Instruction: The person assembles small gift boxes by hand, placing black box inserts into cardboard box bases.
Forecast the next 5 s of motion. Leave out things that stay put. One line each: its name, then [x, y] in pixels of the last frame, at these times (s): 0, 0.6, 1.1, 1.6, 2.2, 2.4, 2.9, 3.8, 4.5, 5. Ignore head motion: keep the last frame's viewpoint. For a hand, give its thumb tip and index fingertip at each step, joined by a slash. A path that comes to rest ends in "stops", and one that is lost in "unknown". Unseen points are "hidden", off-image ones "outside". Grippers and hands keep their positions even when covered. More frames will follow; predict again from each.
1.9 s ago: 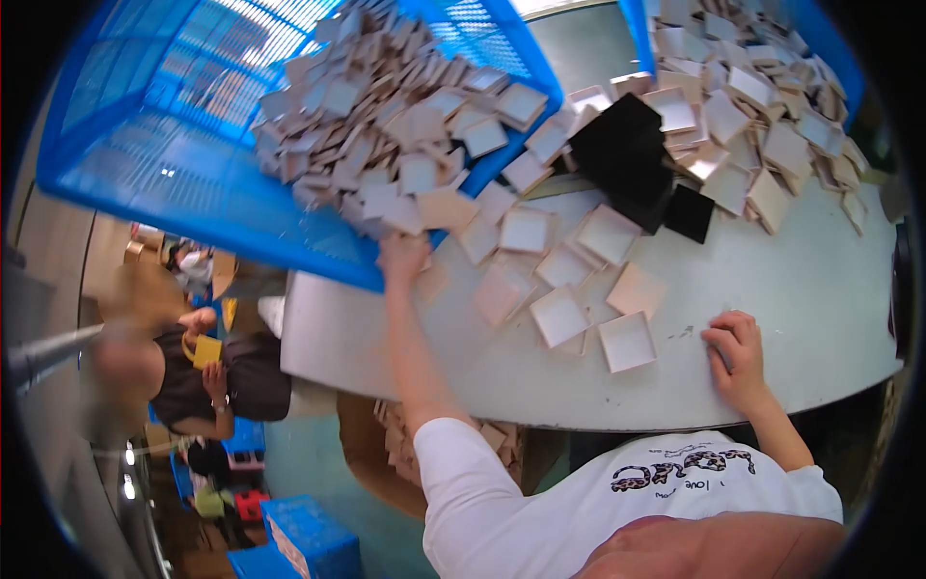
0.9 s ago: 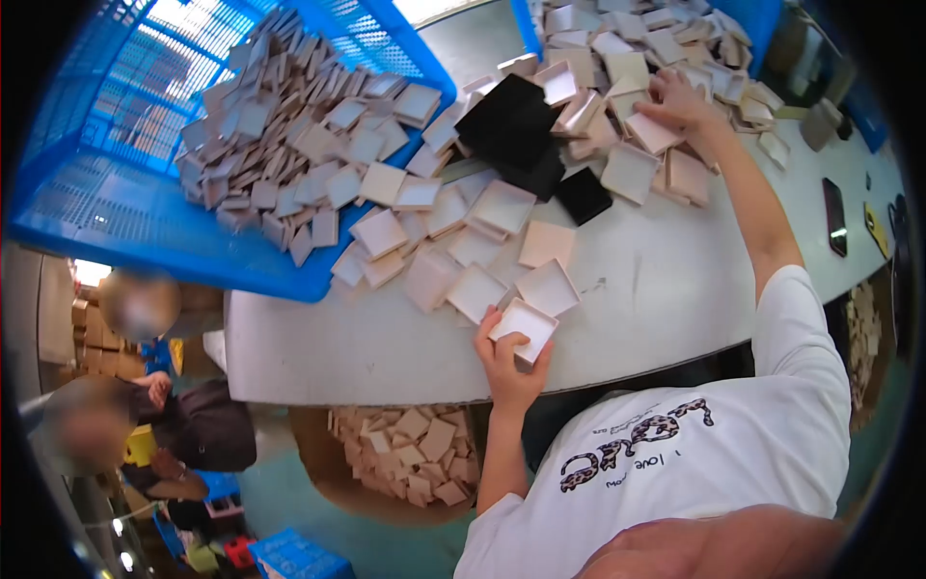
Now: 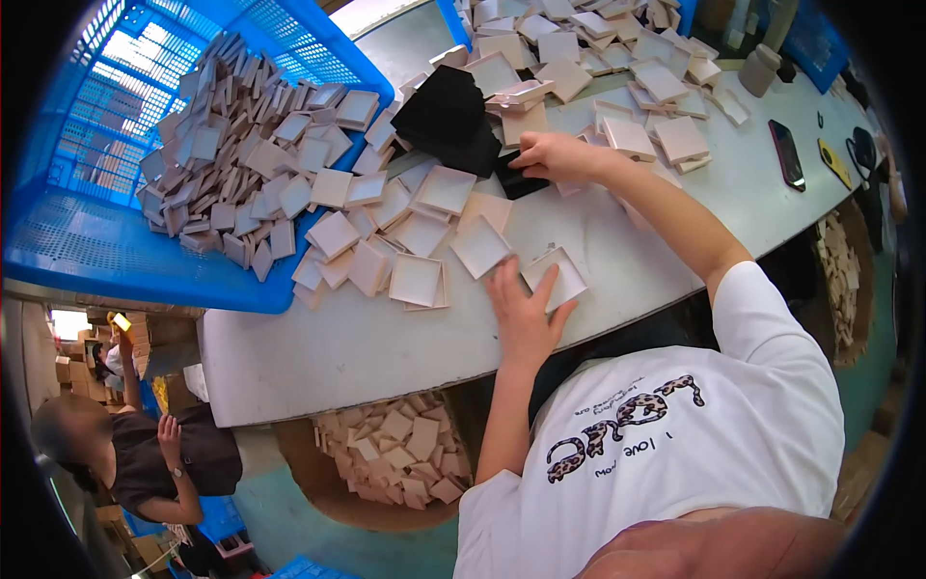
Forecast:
black square insert: [518, 174] [549, 275] [562, 277] [547, 290] hidden hidden hidden hidden hidden hidden
pale pink box lid: hidden [578, 162] [578, 162] [565, 267] [546, 280] [557, 286] stops
pale pink box base: [480, 246] [480, 246] [480, 246] [480, 246] [480, 246] [476, 247] [575, 280] [561, 277] [545, 294] [547, 298]
black square insert: hidden [526, 175] [526, 175] [526, 175] [526, 175] [526, 175] [524, 179] [560, 273] hidden hidden
pale pink box lid: hidden [654, 178] [654, 178] [654, 178] [654, 178] [654, 178] [654, 178] [650, 175] [553, 283] [551, 285]
left hand: [568, 302]/[552, 268] [566, 303]/[503, 256] [568, 305]/[537, 261] [567, 303]/[517, 258] [542, 303]/[513, 265] [480, 279]/[472, 271] [572, 309]/[554, 283] [570, 301]/[555, 261] [571, 305]/[513, 251] [572, 306]/[522, 252]
right hand: [530, 179]/[514, 169] [582, 294]/[568, 292] [584, 216]/[568, 197] [559, 251]/[552, 242] [544, 295]/[528, 263] [534, 223]/[521, 181] [535, 176]/[523, 162] [635, 197]/[652, 169] [565, 317]/[536, 279] [566, 311]/[538, 281]

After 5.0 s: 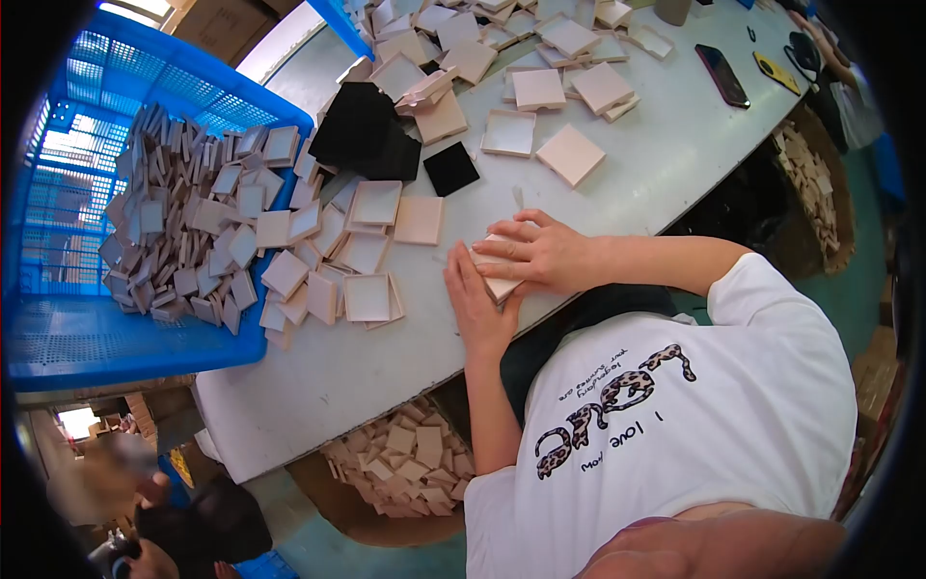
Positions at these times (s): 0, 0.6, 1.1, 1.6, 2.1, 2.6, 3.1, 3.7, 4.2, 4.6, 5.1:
pale pink box base: [368, 297] [368, 297] [368, 291] [511, 260] [504, 260] [512, 261] [511, 273] [502, 280] hidden hidden hidden
black square insert: [450, 168] [450, 168] [446, 168] [460, 178] [504, 256] [514, 258] [530, 270] hidden hidden hidden hidden
pale pink box lid: [508, 132] [508, 132] [508, 132] [508, 132] [508, 132] [508, 134] [503, 253] [505, 270] hidden hidden hidden
pale pink box base: hidden hidden hidden [372, 300] [372, 300] [372, 300] [372, 300] [372, 300] [372, 300] [371, 301] [497, 262]
left hand: [525, 285]/[458, 245] [496, 298]/[476, 290] [384, 306]/[378, 307] [534, 283]/[493, 255] [535, 282]/[449, 243] [534, 279]/[502, 242] [533, 282]/[445, 243] [535, 289]/[503, 241] [376, 462]/[346, 475] [406, 307]/[363, 303] [513, 291]/[466, 254]
right hand: [519, 291]/[479, 269] [508, 304]/[477, 270] [465, 187]/[452, 174] [515, 192]/[495, 183] [546, 266]/[526, 269] [510, 153]/[507, 138] [498, 228]/[483, 224] [510, 258]/[490, 222] [522, 242]/[504, 226] [631, 229]/[642, 220] [481, 178]/[468, 178]

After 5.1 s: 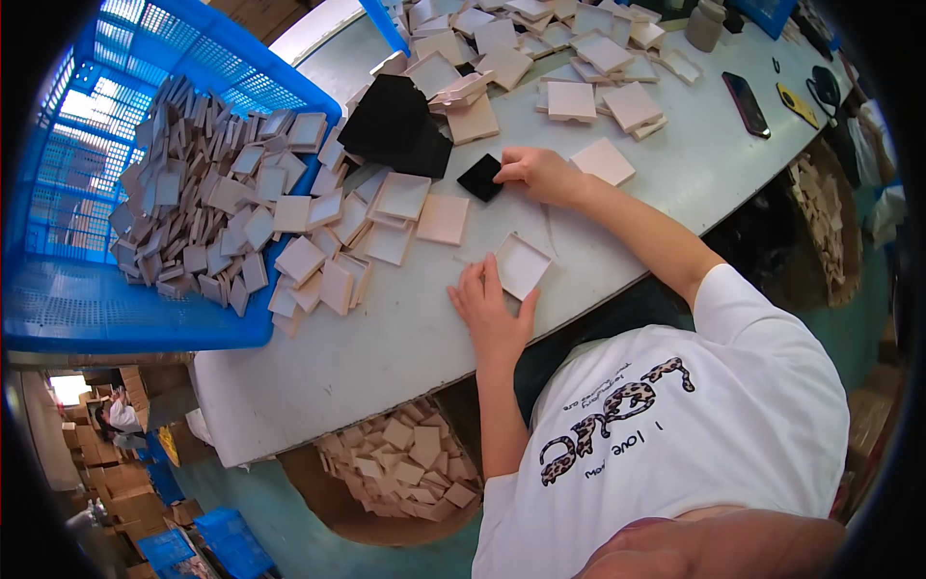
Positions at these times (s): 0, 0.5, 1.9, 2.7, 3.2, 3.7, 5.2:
black square insert: [483, 177] [522, 250] hidden hidden hidden hidden hidden
pale pink box lid: [603, 162] [603, 162] [531, 256] [526, 265] hidden hidden hidden
pale pink box base: [404, 195] [404, 195] [404, 195] [404, 195] [404, 195] [416, 222] [525, 248]
pale pink box base: [443, 219] [443, 219] [443, 219] [443, 219] [443, 219] [456, 250] [456, 309]
left hand: [532, 297]/[490, 256] [537, 283]/[479, 236] [538, 282]/[482, 235] [532, 298]/[489, 251] [418, 381]/[362, 370] [441, 230]/[402, 198] [544, 274]/[475, 222]
right hand: [510, 183]/[497, 181] [551, 260]/[539, 256] [537, 289]/[509, 235] [568, 225]/[540, 193] [552, 241]/[528, 230] [537, 189]/[508, 179] [559, 260]/[542, 255]

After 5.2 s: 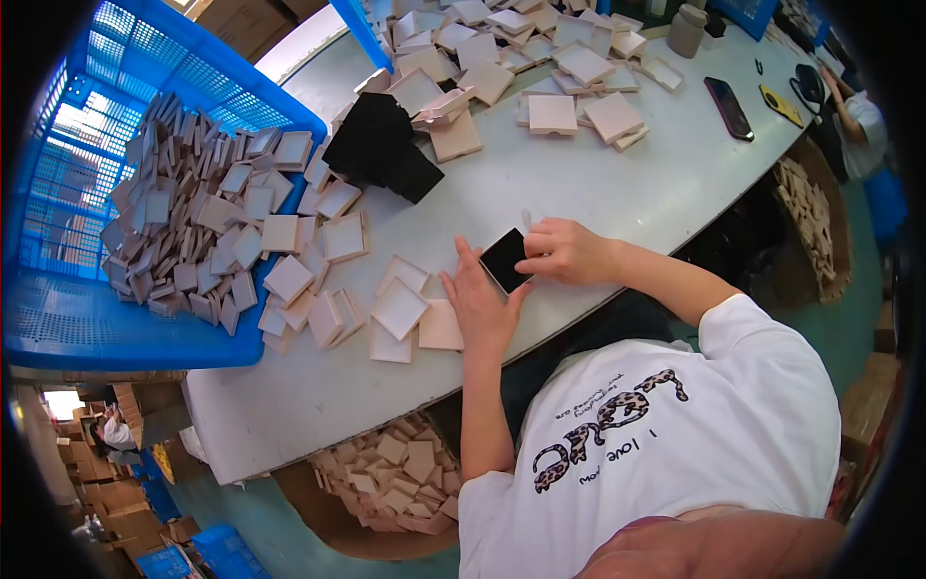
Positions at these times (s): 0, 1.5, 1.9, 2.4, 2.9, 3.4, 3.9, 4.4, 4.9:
pale pink box base: [441, 326] [456, 316] [454, 318] [525, 255] [521, 256] [526, 256] [522, 273] [519, 276] [522, 267]
black square insert: hidden hidden [372, 127] [379, 127] [521, 252] [526, 252] hidden hidden hidden
pale pink box lid: [613, 117] [613, 117] [613, 117] [613, 117] [613, 117] [609, 114] [531, 260] stops
left hand: [528, 288]/[458, 239] [480, 328]/[439, 305] [481, 326]/[450, 290] [537, 287]/[527, 256] [533, 283]/[464, 236] [541, 284]/[524, 244] [542, 287]/[468, 237] [535, 287]/[468, 236] [433, 305]/[406, 290]
right hand: [542, 274]/[525, 270] [493, 258]/[464, 230] [393, 169]/[384, 155] [427, 142]/[400, 133] [551, 250]/[529, 252] [596, 134]/[616, 104] [550, 284]/[507, 248] [535, 283]/[502, 247] [512, 264]/[486, 237]

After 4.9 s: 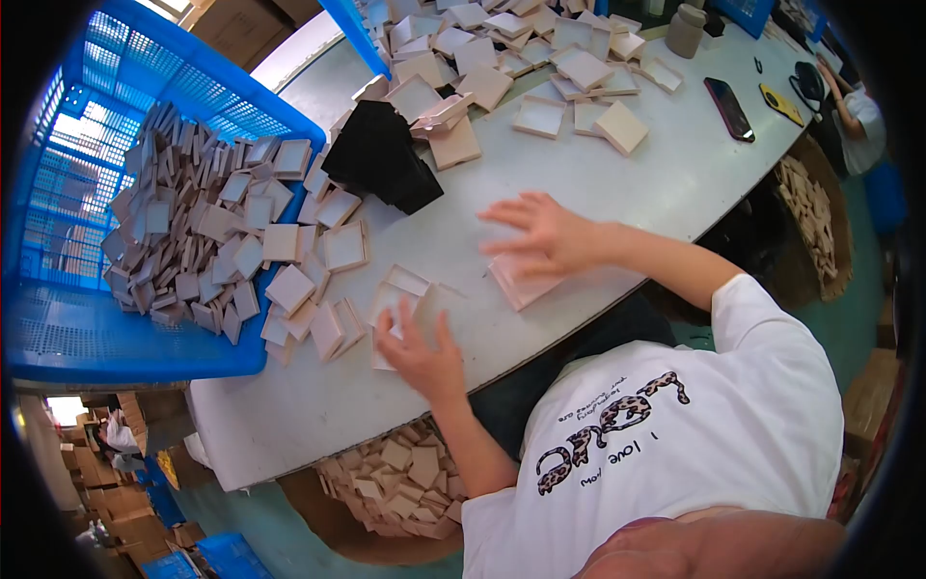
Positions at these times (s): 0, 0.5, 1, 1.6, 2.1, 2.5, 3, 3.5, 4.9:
pale pink box base: [394, 307] [528, 258] [528, 263] [530, 266] [529, 265] [528, 272] [520, 280] [530, 266] hidden
black square insert: hidden [377, 149] [464, 183] [531, 262] [530, 261] [528, 269] hidden hidden hidden
pale pink box lid: hidden hidden [442, 113] [442, 113] [450, 122] [539, 232] [523, 270] [533, 258] hidden
pale pink box base: [385, 352] [385, 352] [385, 352] [385, 352] [385, 352] [385, 352] [385, 352] [381, 350] [532, 261]
pale pink box lid: [454, 142] [454, 142] [454, 142] [454, 142] [458, 155] [473, 194] stops
left hand: [434, 314]/[407, 301] [530, 285]/[523, 286] [548, 287]/[489, 244] [546, 287]/[502, 237] [549, 286]/[513, 242] [546, 286]/[476, 242] [544, 294]/[497, 239] [400, 370]/[391, 369] [550, 284]/[535, 248]
right hand: [513, 274]/[487, 246] [395, 182]/[387, 171] [501, 192]/[473, 189] [560, 278]/[544, 269] [476, 129]/[470, 120] [525, 205]/[512, 209] [519, 273]/[503, 246] [423, 189]/[395, 158] [538, 189]/[530, 166]

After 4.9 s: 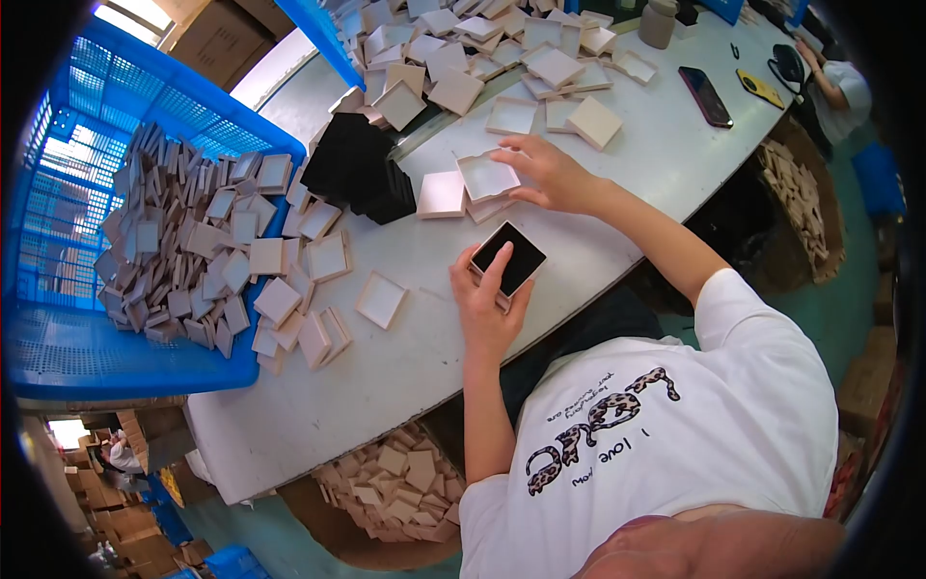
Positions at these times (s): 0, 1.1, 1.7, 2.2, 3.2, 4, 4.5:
pale pink box base: [506, 261] [493, 280] [355, 479] hidden hidden hidden hidden
pale pink box lid: [488, 175] [496, 270] [353, 473] hidden hidden hidden hidden
pale pink box base: [380, 300] [380, 300] [380, 300] [380, 300] [474, 280] stops
black square insert: hidden hidden hidden hidden [378, 137] [492, 286] [483, 284]
pale pink box lid: [489, 207] [489, 207] [489, 207] [462, 204] [501, 190] stops
left hand: [527, 283]/[508, 247] [529, 290]/[493, 242] [374, 459]/[335, 487] [304, 343]/[287, 365] [495, 306]/[455, 272] [506, 306]/[463, 272] [504, 310]/[460, 276]
right hand: [510, 190]/[500, 167] [502, 261]/[478, 236] [520, 237]/[502, 230] [464, 216]/[444, 204] [392, 200]/[379, 187] [500, 313]/[486, 299] [474, 272]/[456, 262]

